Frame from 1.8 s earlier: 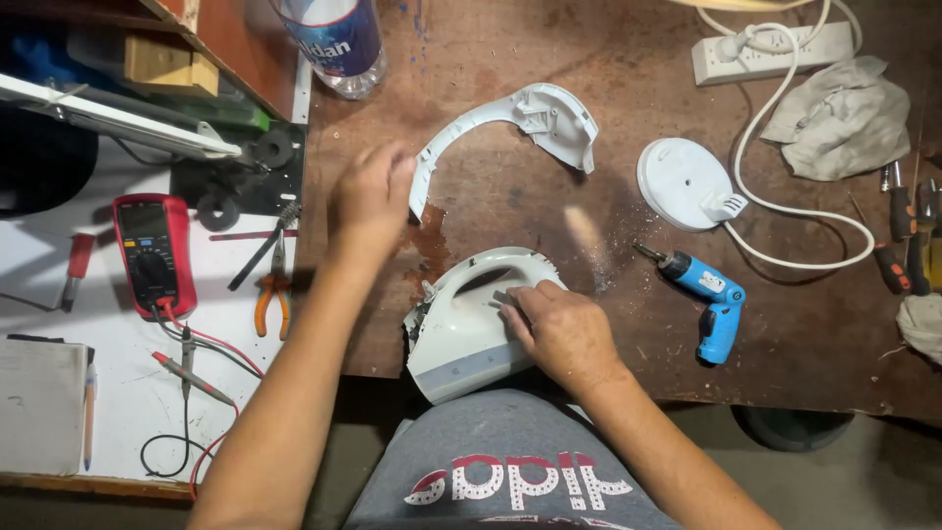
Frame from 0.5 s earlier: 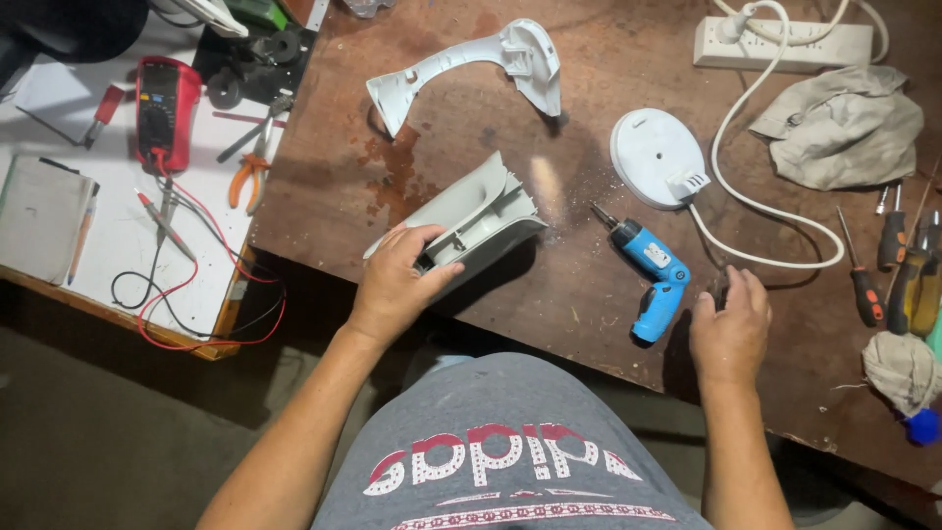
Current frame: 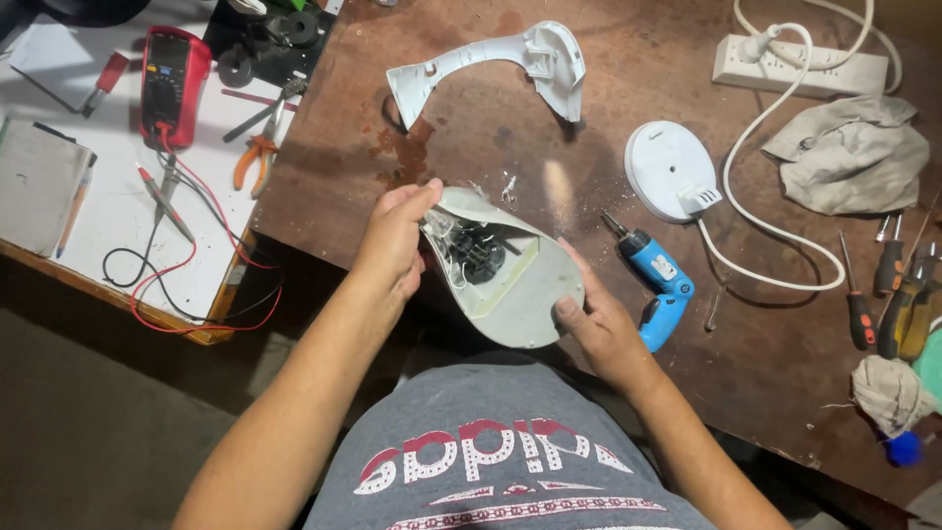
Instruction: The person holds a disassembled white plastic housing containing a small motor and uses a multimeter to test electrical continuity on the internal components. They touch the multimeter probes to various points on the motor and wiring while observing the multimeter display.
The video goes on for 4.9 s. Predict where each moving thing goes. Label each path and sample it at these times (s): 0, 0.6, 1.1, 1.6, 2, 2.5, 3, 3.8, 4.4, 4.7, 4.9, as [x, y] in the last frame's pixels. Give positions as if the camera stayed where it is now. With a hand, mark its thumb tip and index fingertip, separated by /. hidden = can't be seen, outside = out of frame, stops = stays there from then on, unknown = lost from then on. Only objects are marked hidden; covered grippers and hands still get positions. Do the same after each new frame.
white plastic kettle housing: [500, 268] [478, 267] [472, 252] [464, 260] [459, 265] [452, 257] [444, 241] [428, 234] stops
left hand: [438, 181]/[422, 186] [402, 205]/[416, 222] [423, 223]/[387, 214] [413, 235]/[376, 223] [425, 255]/[372, 230] [468, 286]/[399, 231] [445, 266]/[394, 209] [442, 267]/[392, 209] [451, 267]/[400, 207] stops
right hand: [560, 292]/[564, 235] [546, 254]/[535, 218] [564, 244]/[552, 218] [557, 258]/[544, 229] [551, 266]/[537, 235] [544, 283]/[538, 253] [536, 274]/[530, 249] [507, 284]/[511, 267] [504, 281]/[508, 278] [500, 287]/[499, 274] [502, 291]/[499, 286]

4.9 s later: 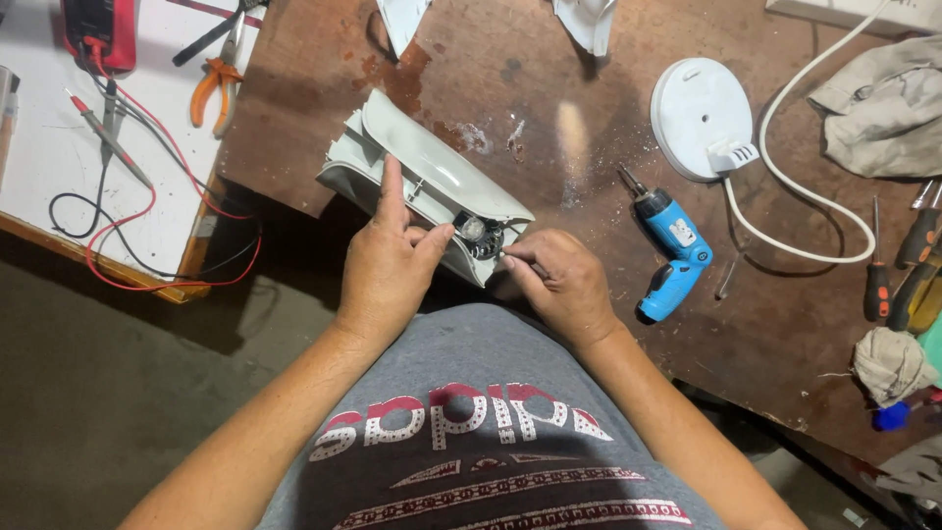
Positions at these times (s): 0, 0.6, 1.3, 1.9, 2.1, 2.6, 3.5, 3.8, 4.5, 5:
white plastic kettle housing: [428, 187] [426, 186] [428, 187] [428, 186] [429, 184] [429, 184] [435, 179] [437, 179] [437, 192] [428, 207]
left hand: [450, 231]/[388, 156] [447, 229]/[382, 153] [450, 231]/[388, 155] [451, 228]/[390, 151] [451, 226]/[390, 152] [455, 226]/[391, 150] [437, 187]/[402, 121] [441, 175]/[406, 109] [413, 210]/[378, 145] [401, 240]/[354, 169]
right hand: [505, 257]/[502, 251] [492, 256]/[495, 252] [499, 256]/[498, 247] [508, 250]/[507, 229] [503, 254]/[501, 243] [504, 255]/[506, 230] [503, 256]/[503, 222] [510, 259]/[515, 220] [523, 273]/[522, 241] [531, 282]/[531, 246]

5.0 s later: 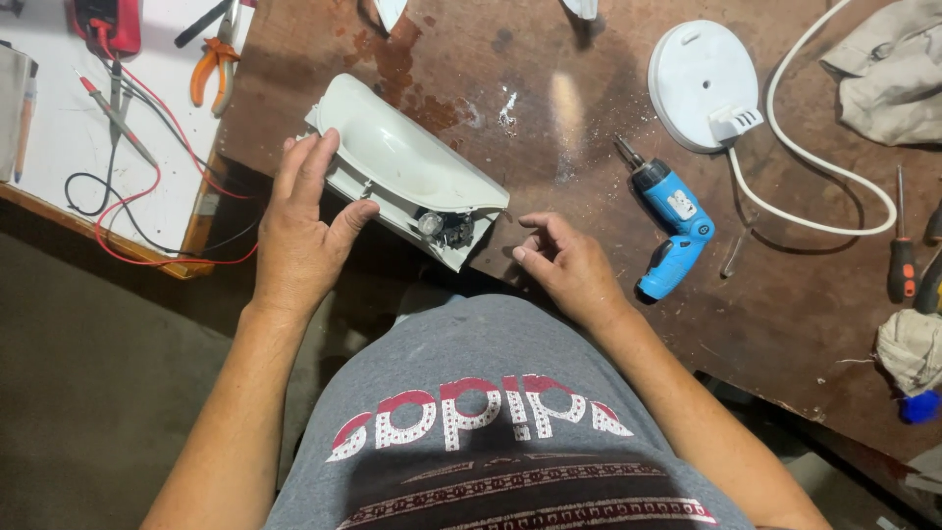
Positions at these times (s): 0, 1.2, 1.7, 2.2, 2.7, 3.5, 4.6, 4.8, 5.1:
white plastic kettle housing: [408, 171] [416, 158] [407, 158] [407, 155] [417, 144] [422, 143] [419, 145] stops
left hand: [380, 203]/[332, 132] [396, 157]/[347, 88] [392, 171]/[343, 99] [401, 165]/[349, 93] [418, 142]/[366, 69] [412, 138]/[362, 68] [405, 160]/[357, 85] [406, 162]/[356, 89] [404, 171]/[354, 95]
right hand: [520, 253]/[521, 217] [524, 255]/[526, 230] [504, 243]/[506, 217] [483, 232]/[490, 205] [488, 218]/[498, 195] [488, 215]/[494, 195] [486, 222]/[493, 205] stops

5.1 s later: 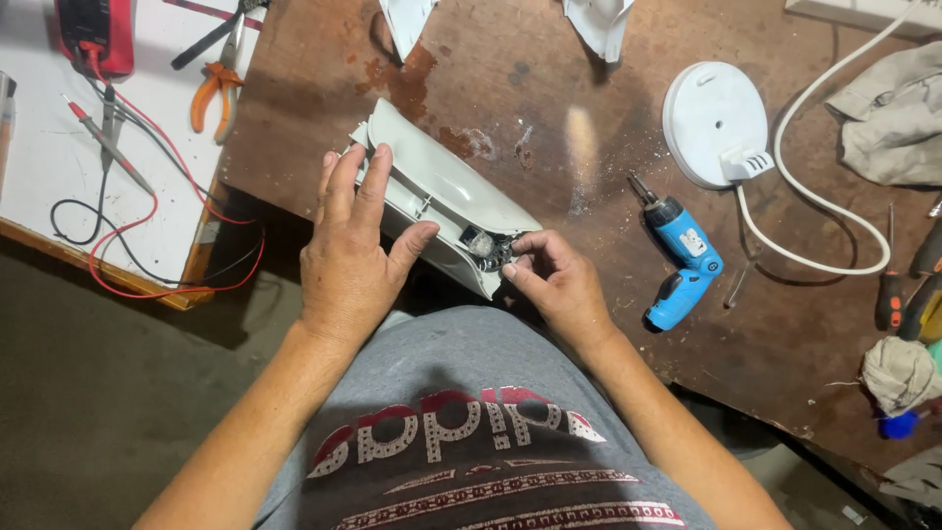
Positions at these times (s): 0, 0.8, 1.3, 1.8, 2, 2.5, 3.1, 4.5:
white plastic kettle housing: [440, 197] [438, 200] [436, 199] [439, 187] [491, 210] [525, 277] [535, 281] [469, 210]
left hand: [436, 228]/[385, 152] [436, 232]/[382, 156] [430, 232]/[373, 152] [418, 243]/[398, 207] [456, 312]/[477, 288] [505, 378]/[488, 392] [510, 397]/[469, 423] [415, 249]/[396, 230]
right hand: [506, 269]/[515, 252] [508, 264]/[515, 254] [498, 269]/[513, 248] [536, 265]/[542, 232] [534, 266]/[542, 233] [535, 264]/[540, 234] [552, 276]/[552, 252] [557, 260]/[555, 242]

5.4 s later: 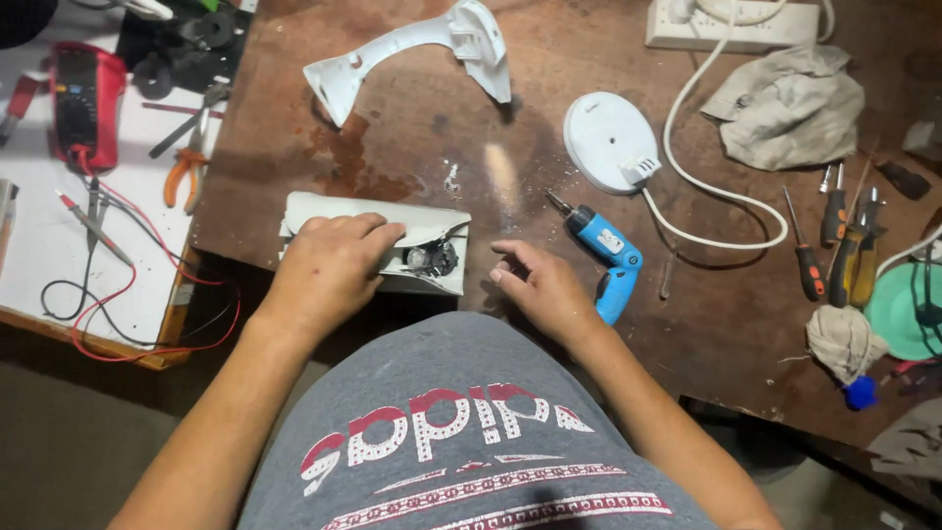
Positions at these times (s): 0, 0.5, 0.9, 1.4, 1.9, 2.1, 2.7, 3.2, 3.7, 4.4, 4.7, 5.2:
white plastic kettle housing: [378, 243] [397, 266] [289, 241] [252, 236] [232, 225] [236, 229] [237, 228] [224, 222] [234, 229] [236, 226] [246, 226] [254, 223]
left hand: [372, 281]/[397, 233] [375, 277]/[373, 235] [289, 256]/[272, 213] [278, 270]/[251, 215] [281, 260]/[255, 208] [280, 262]/[253, 210] [276, 256]/[248, 206] [270, 252]/[244, 202] [273, 257]/[249, 207] [264, 254]/[257, 212] [263, 254]/[266, 233] [266, 252]/[276, 232]
right hand: [496, 275]/[492, 242] [528, 290]/[525, 264] [419, 251]/[417, 222] [335, 232]/[341, 205] [284, 227]/[302, 186] [301, 214]/[317, 193] [317, 202]/[327, 211] [285, 217]/[284, 203] [312, 220]/[318, 207] [342, 198]/[344, 194] [350, 204]/[350, 202] [350, 206]/[350, 202]

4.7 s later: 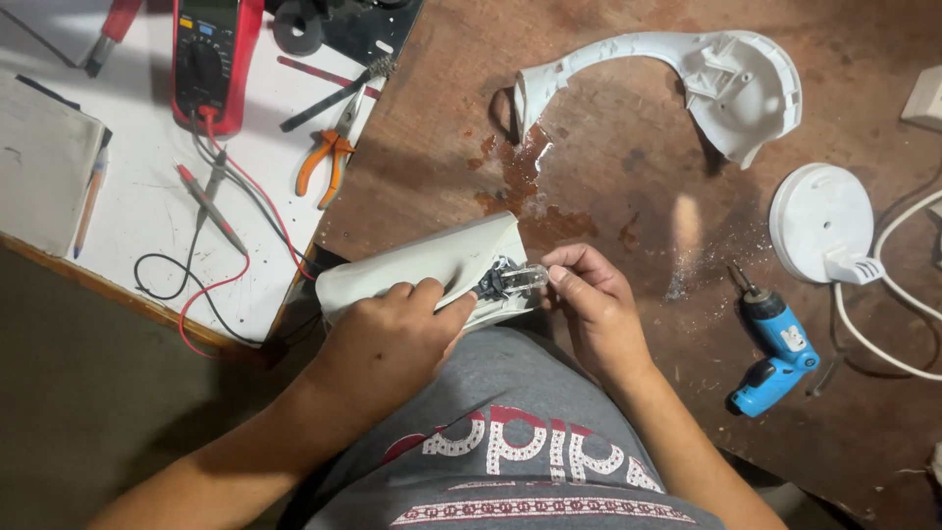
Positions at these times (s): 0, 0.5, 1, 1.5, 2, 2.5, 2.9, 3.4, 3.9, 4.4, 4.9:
white plastic kettle housing: [427, 277] [439, 277] [437, 277] [438, 279] [439, 279] [443, 276] [457, 272] [469, 274] [466, 272] [458, 270] [441, 273]
left hand: [452, 323]/[465, 302] [454, 319]/[473, 300] [454, 319]/[473, 301] [448, 330]/[479, 294] [440, 332]/[482, 291] [450, 325]/[465, 295] [442, 300]/[451, 277] [444, 301]/[468, 278] [435, 301]/[456, 274] [444, 310]/[457, 288] [453, 319]/[475, 294]
right hand: [547, 269]/[541, 261] [547, 271]/[540, 261] [545, 271]/[539, 260] [545, 268]/[539, 258] [539, 268]/[533, 258] [541, 264]/[535, 253] [538, 247]/[530, 237] [529, 242]/[520, 231] [526, 243]/[519, 233] [537, 251]/[528, 240] [542, 254]/[535, 243]

